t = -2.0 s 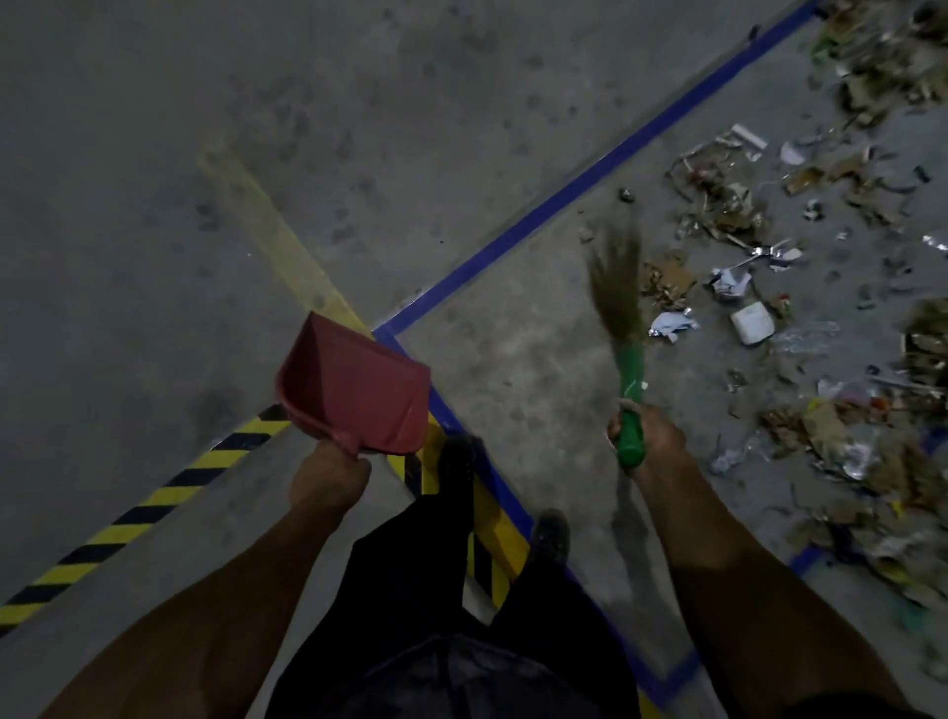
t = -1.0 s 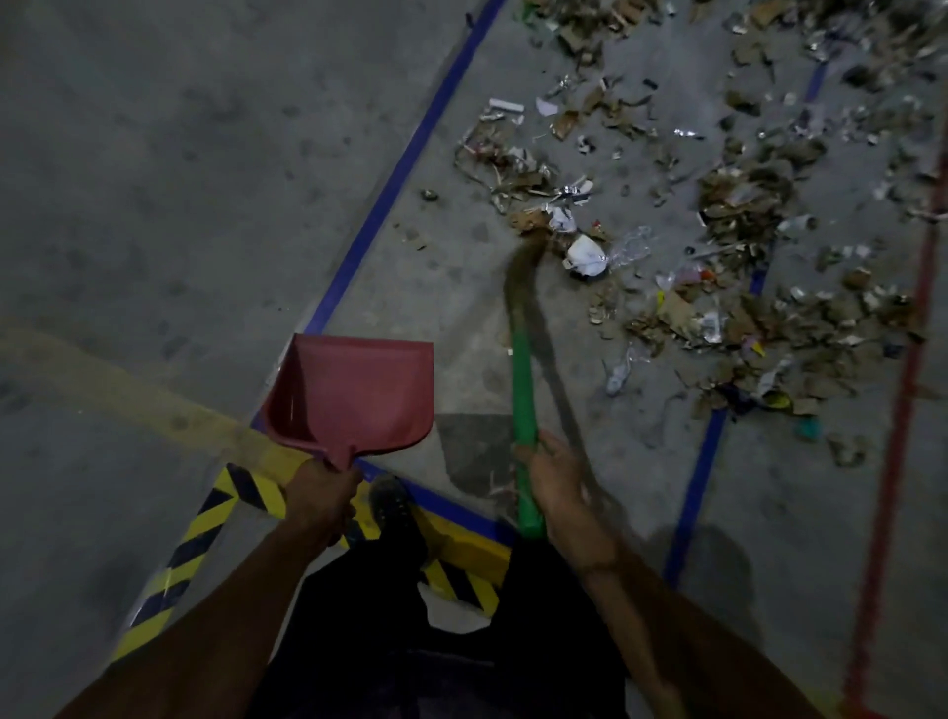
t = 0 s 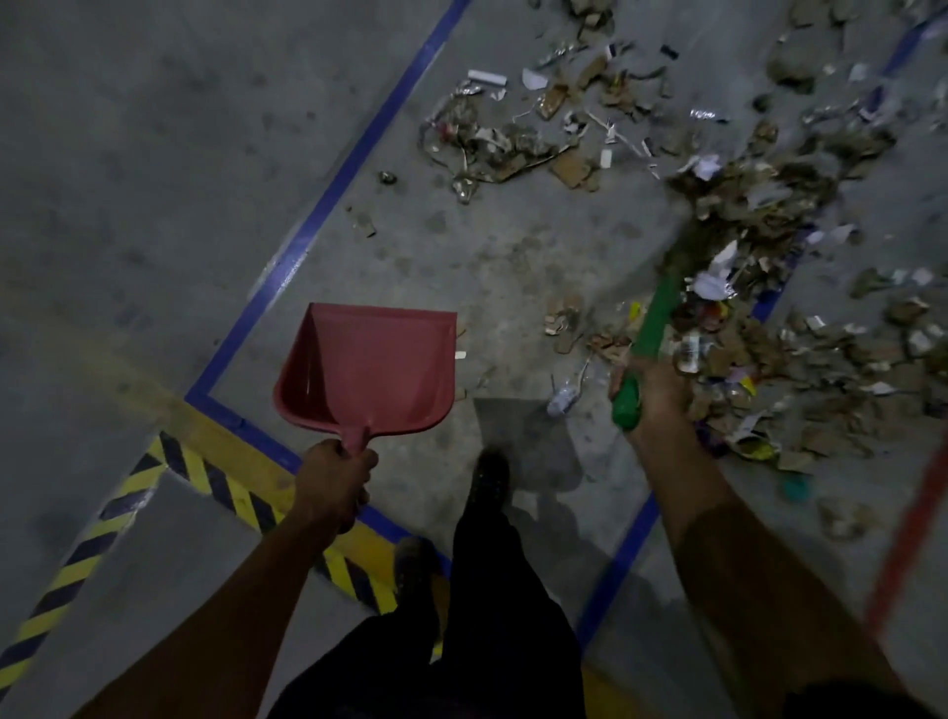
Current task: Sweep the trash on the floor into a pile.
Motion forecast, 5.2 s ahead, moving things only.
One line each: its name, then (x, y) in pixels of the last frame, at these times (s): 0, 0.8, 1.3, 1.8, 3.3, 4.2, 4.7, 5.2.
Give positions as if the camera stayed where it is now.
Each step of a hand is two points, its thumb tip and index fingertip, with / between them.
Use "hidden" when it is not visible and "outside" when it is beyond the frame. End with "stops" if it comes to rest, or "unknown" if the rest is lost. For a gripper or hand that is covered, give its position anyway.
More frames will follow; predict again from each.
red plastic dustpan: (367, 371) (291, 517) (257, 562) (247, 559) (135, 207) (144, 62) (293, 8) outside
grass broom with green handle: (661, 308) (576, 452) (431, 566) (515, 550) (351, 113) (306, 15) (503, 43) outside
cardboard and paper trash scraps: (748, 245) (699, 397) (694, 419) (694, 419) (487, 1) outside outside outside
left hand: (368, 455)/(363, 474) (300, 598)/(295, 612) (273, 641)/(263, 658) (260, 640)/(253, 652) (153, 278)/(146, 290) (127, 123)/(119, 136) (273, 63)/(265, 75) (366, 8)/(362, 17)
right hand: (626, 365)/(625, 366) (570, 514)/(576, 519) (463, 672)/(475, 643) (514, 637)/(516, 635) (365, 187)/(358, 181) (287, 97)/(285, 89) (494, 114)/(494, 106) (600, 34)/(600, 18)

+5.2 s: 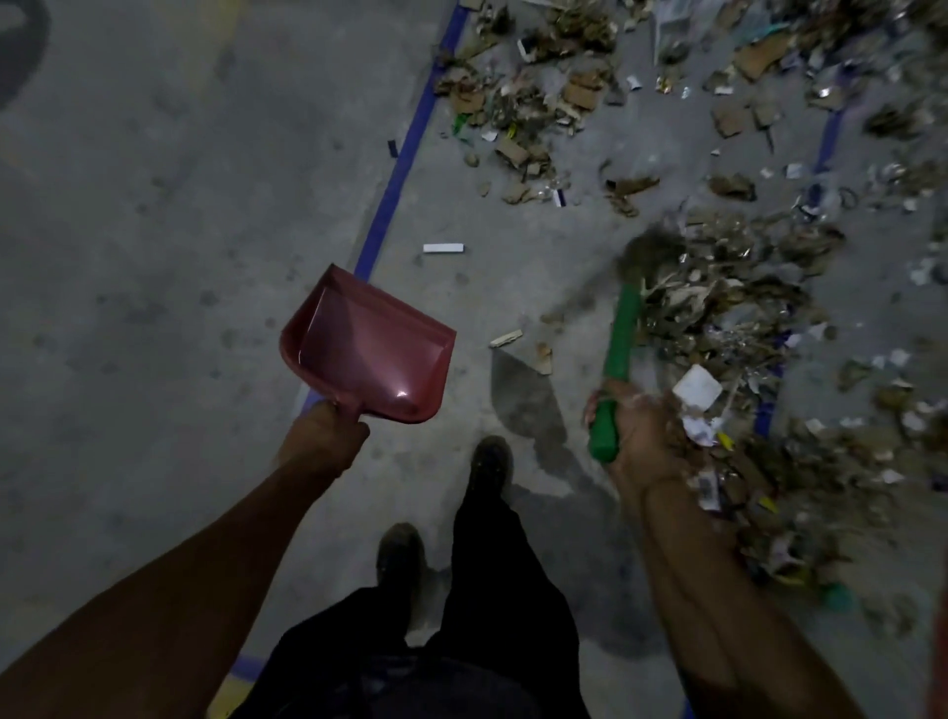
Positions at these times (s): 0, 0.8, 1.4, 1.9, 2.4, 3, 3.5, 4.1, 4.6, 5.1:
red plastic dustpan: (367, 348) (305, 439) (318, 399) (387, 324) (416, 336) (426, 406) (463, 502) (658, 500) (722, 500) (836, 688)
grass broom with green handle: (622, 329) (571, 412) (468, 296) (647, 238) (668, 334) (699, 471) (637, 621) (869, 462) outside outside
cardboard and paper trash scraps: (733, 297) (697, 373) (671, 296) (727, 243) (775, 257) (799, 362) (835, 470) outside outside outside
left hand: (357, 428)/(354, 435) (298, 522)/(293, 530) (329, 456)/(322, 473) (395, 388)/(390, 399) (417, 403)/(411, 419) (421, 475)/(403, 479) (479, 579)/(441, 563) (670, 561)/(654, 563) (736, 568)/(724, 576) outside
right hand: (602, 393)/(603, 394) (552, 473)/(552, 475) (482, 354)/(483, 355) (628, 277)/(637, 274) unknown

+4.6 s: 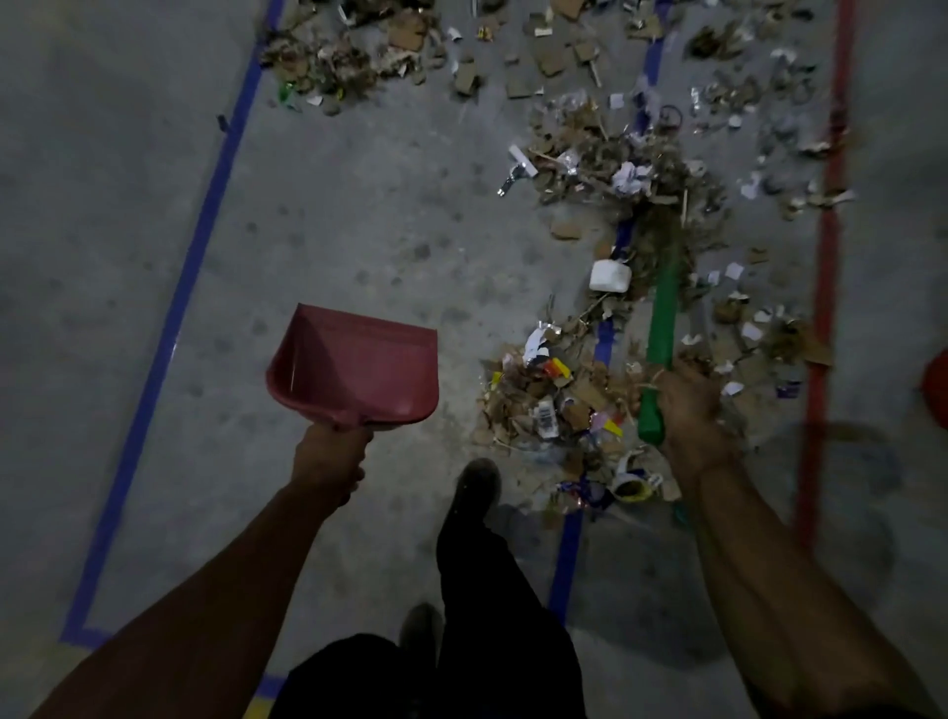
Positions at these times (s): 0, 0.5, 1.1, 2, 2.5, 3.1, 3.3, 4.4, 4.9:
red plastic dustpan: (355, 368) (384, 510) (410, 702) (603, 678) outside outside outside outside outside
grass broom with green handle: (664, 319) (681, 470) (586, 694) (776, 505) (783, 545) outside outside outside outside
cardboard and paper trash scraps: (630, 237) (707, 398) (729, 507) (926, 474) (934, 511) (944, 614) (939, 634) outside outside
left hand: (370, 431)/(364, 442) (424, 564)/(407, 582) outside outside outside outside outside outside outside
right hand: (648, 378)/(648, 367) (679, 534)/(681, 529) outside (798, 579)/(790, 570) (827, 612)/(832, 611) outside outside outside outside

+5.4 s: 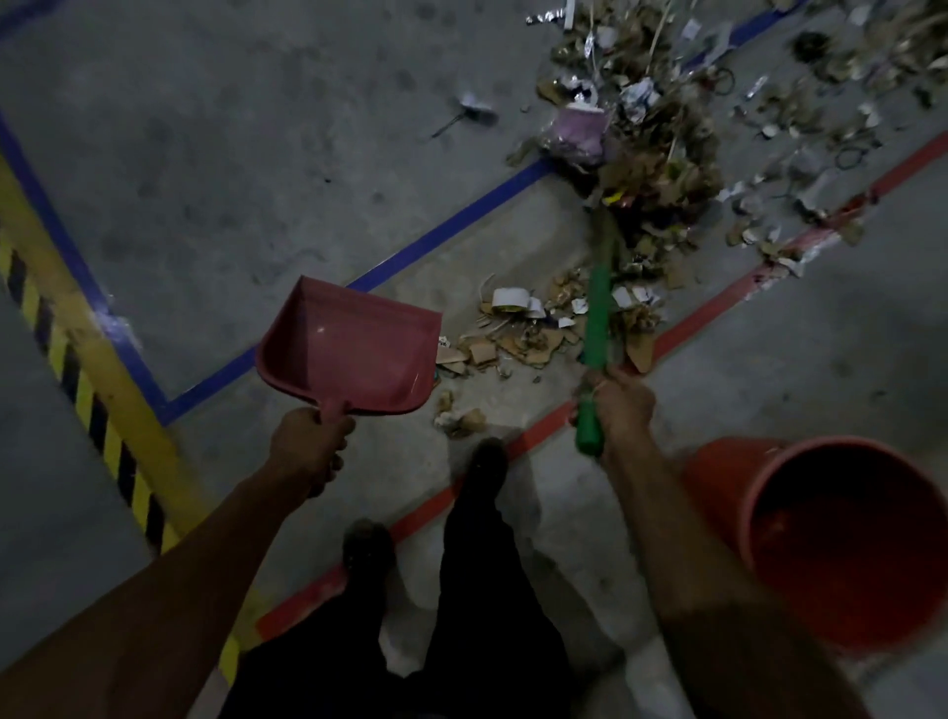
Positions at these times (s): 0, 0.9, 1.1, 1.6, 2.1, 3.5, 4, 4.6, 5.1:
red plastic dustpan: (351, 348) (242, 487) (228, 518) (223, 553) (250, 546) (393, 490) (571, 399) (570, 397) (540, 470)
grass broom with green handle: (598, 314) (424, 493) (391, 561) (437, 544) (509, 542) (594, 506) (750, 322) (825, 256) (721, 489)
cardboard and paper trash scraps: (644, 148) (572, 269) (572, 269) (572, 269) (573, 288) (669, 259) (849, 166) (877, 131) (839, 249)
left hand: (350, 418)/(344, 437) (256, 557)/(247, 573) (248, 584)/(236, 603) (249, 612)/(233, 630) (270, 613)/(253, 626) (407, 558)/(392, 572) (588, 467)/(587, 482) (590, 465)/(579, 479) (567, 542)/(543, 548)
right hand: (586, 382)/(583, 374) (454, 605)/(476, 564) (435, 668)/(447, 637) (457, 655)/(473, 611) (526, 644)/(536, 624) (635, 591)/(640, 591) (777, 382)/(784, 386) (820, 314)/(824, 314) (772, 589)/(779, 577)

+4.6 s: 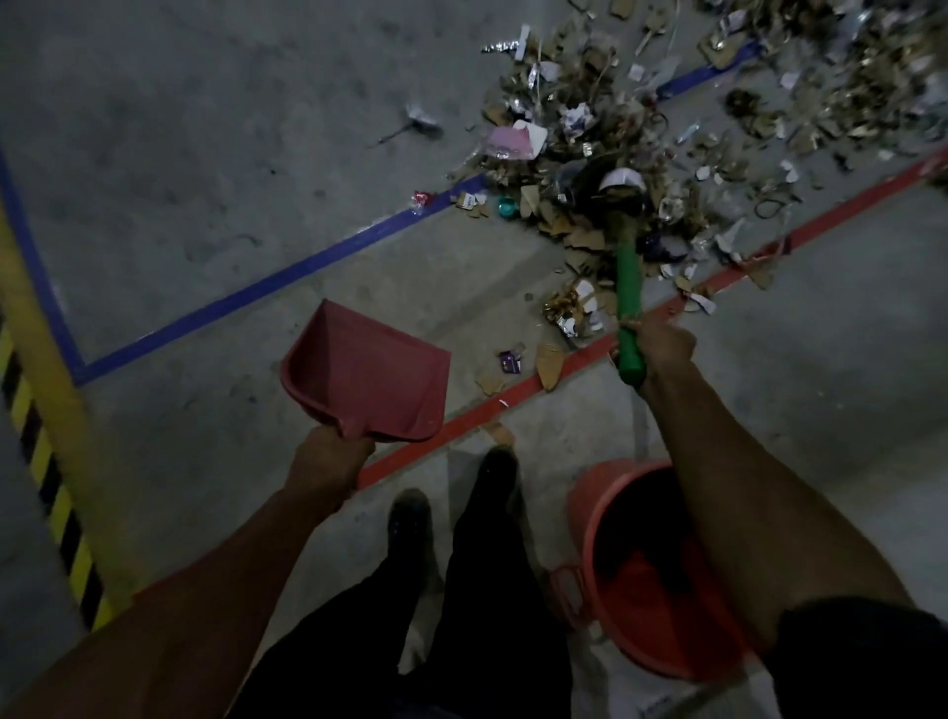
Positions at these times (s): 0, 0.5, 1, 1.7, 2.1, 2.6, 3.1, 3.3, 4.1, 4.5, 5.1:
red plastic dustpan: (367, 375) (319, 437) (303, 474) (319, 467) (336, 454) (441, 385) (573, 291) (576, 287) (593, 297) (564, 307) (333, 352)
grass broom with green handle: (627, 274) (487, 475) (500, 497) (512, 519) (571, 464) (628, 410) (753, 279) (790, 245) (838, 269) (860, 262) (594, 314)
cardboard and paper trash scraps: (615, 156) (552, 251) (552, 251) (552, 251) (554, 245) (651, 184) (752, 118) (752, 107) (769, 94) (779, 81) (684, 93)
left hand: (373, 440)/(366, 453) (330, 508)/(317, 514) (318, 540)/(298, 550) (334, 540)/(307, 543) (351, 525)/(325, 533) (451, 452)/(433, 458) (561, 353)/(558, 361) (566, 347)/(563, 358) (606, 350)/(578, 369) (557, 371)/(549, 381) (360, 415)/(329, 424)
right hand: (619, 328)/(628, 329) (514, 573)/(521, 562) (523, 604)/(539, 575) (551, 645)/(571, 603) (588, 558)/(612, 535) (662, 517)/(667, 498) (765, 345)/(768, 341) (793, 298)/(790, 300) (836, 332)/(839, 333) (846, 339)/(854, 335) (590, 425)/(613, 399)

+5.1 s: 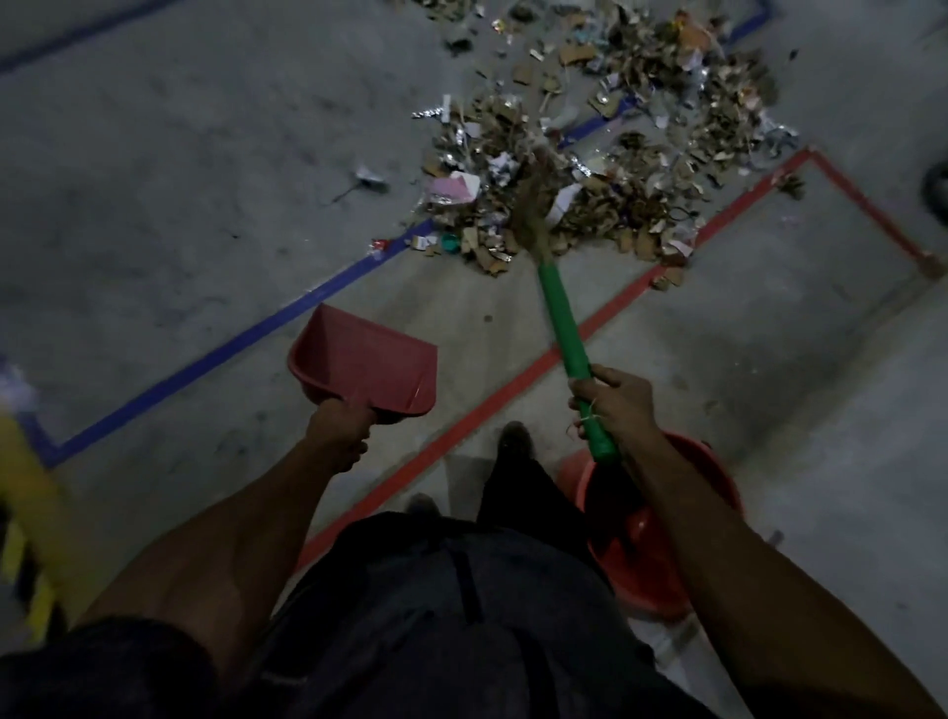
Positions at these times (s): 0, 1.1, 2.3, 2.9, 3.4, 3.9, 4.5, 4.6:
red plastic dustpan: (364, 366) (326, 171) (287, 190) (386, 177) (482, 143) (489, 127) (445, 181) (441, 190)
grass broom with green handle: (558, 308) (471, 119) (460, 177) (526, 170) (617, 103) (633, 86) (553, 221) (571, 211)
cardboard and paper trash scraps: (592, 156) (539, 39) (532, 4) (612, 11) (674, 16) outside (680, 30) (676, 40)
left hand: (393, 413)/(368, 424) (343, 210)/(343, 217) (299, 236)/(293, 250) (394, 217)/(386, 224) (492, 182)/(490, 191) (499, 169)/(498, 176) (460, 226)/(452, 235) (453, 236)/(447, 247)
right hand: (570, 388)/(582, 369) (475, 168)/(477, 167) (477, 230)/(474, 225) (539, 223)/(544, 221) (619, 141)/(620, 145) (638, 129)/(638, 130) (595, 265)/(592, 265) (613, 260)/(610, 265)

